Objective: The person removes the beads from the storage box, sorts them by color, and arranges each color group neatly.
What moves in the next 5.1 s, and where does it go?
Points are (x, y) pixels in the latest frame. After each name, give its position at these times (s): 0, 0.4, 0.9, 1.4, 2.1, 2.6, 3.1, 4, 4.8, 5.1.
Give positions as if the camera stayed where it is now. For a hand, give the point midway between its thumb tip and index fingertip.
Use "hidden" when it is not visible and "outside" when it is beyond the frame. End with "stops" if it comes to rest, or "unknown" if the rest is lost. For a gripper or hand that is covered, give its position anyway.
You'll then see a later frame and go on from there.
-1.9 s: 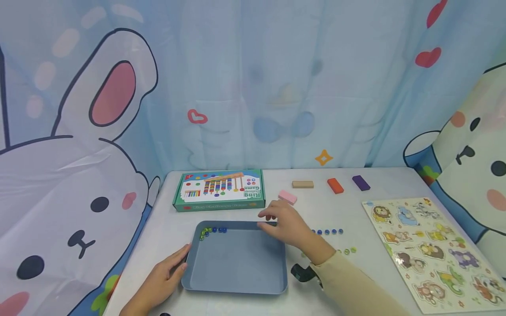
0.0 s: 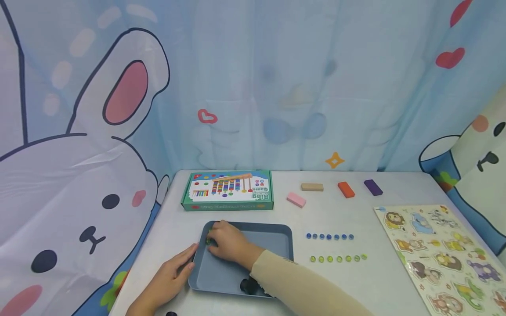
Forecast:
green glass bead: (208, 241) (208, 243) (217, 233) (235, 222) (277, 216) (304, 219) (335, 225) (373, 250) (372, 254) (371, 254)
right hand: (215, 243) (215, 246) (223, 234) (241, 224) (284, 218) (311, 221) (341, 228) (378, 251) (379, 254) (388, 239)

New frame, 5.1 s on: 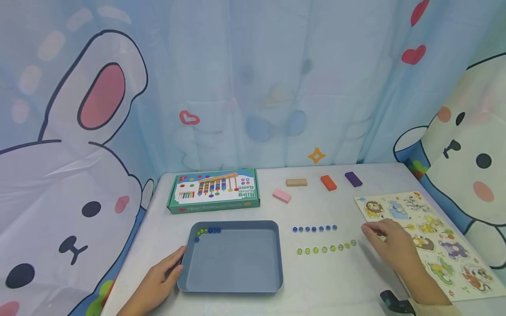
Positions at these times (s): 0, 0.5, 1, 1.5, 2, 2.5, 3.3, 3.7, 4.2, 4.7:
blue glass bead: (197, 240) (197, 240) (197, 240) (197, 240) (197, 240) (196, 239) (200, 234) (210, 224) (233, 210) (261, 205)
right hand: (368, 227) (331, 215) (280, 214) (234, 223) (211, 236) (202, 240) (207, 234) (216, 225) (240, 211) (268, 205)

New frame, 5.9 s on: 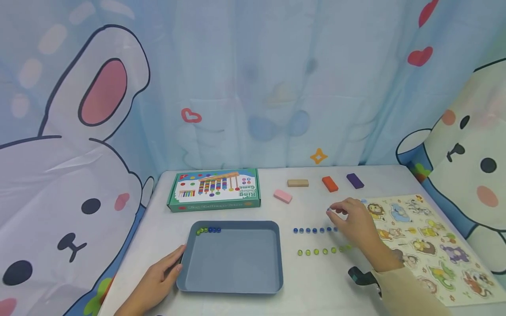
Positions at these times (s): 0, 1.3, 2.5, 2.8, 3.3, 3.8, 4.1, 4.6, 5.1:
blue glass bead: (329, 210) (342, 228) stops
green glass bead: (202, 230) (202, 230) (202, 230) (202, 230) (202, 230) (202, 230) (202, 230) (196, 241) (196, 244)
right hand: (336, 211) (348, 230) (306, 211) (264, 215) (225, 232) (213, 237) (208, 240) (203, 244) (203, 248)

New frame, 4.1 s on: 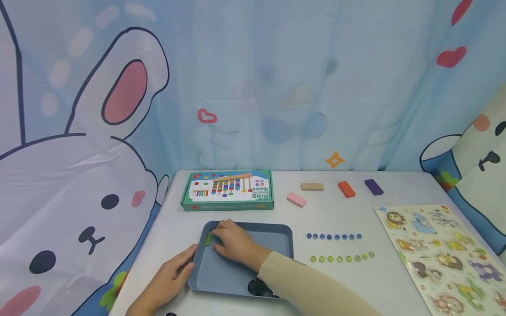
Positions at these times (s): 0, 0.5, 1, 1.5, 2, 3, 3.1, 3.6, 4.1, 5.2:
green glass bead: (209, 239) (208, 242) (208, 245) (207, 246) (219, 231) (273, 209) (281, 206) (308, 207) (340, 212) (380, 248)
right hand: (220, 240) (214, 244) (214, 248) (215, 249) (225, 234) (278, 211) (286, 209) (314, 208) (344, 213) (384, 248)

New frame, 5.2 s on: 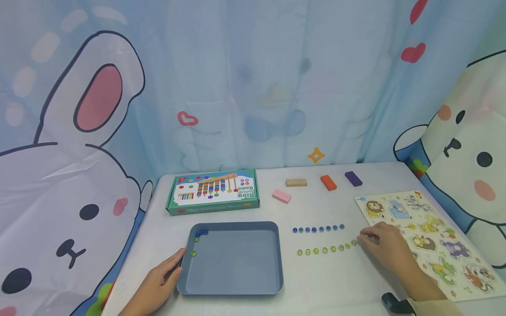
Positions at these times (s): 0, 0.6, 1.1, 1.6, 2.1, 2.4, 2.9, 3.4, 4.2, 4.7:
green glass bead: (193, 254) (193, 254) (193, 254) (193, 254) (193, 254) (193, 254) (193, 254) (194, 253) (198, 240) (226, 225)
right hand: (365, 236) (363, 243) (366, 237) (337, 217) (270, 213) (236, 222) (208, 243) (201, 254) (207, 242) (232, 228)

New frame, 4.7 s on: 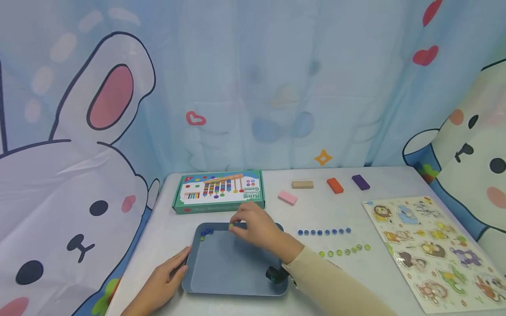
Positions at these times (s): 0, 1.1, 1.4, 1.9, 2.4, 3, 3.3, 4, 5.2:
green glass bead: (231, 225) (304, 214) (325, 219) (357, 227) (374, 240) (375, 248) (375, 247) hidden (374, 248)
right hand: (237, 228) (310, 217) (331, 221) (363, 229) (379, 242) (379, 249) (380, 247) (337, 221) (219, 238)

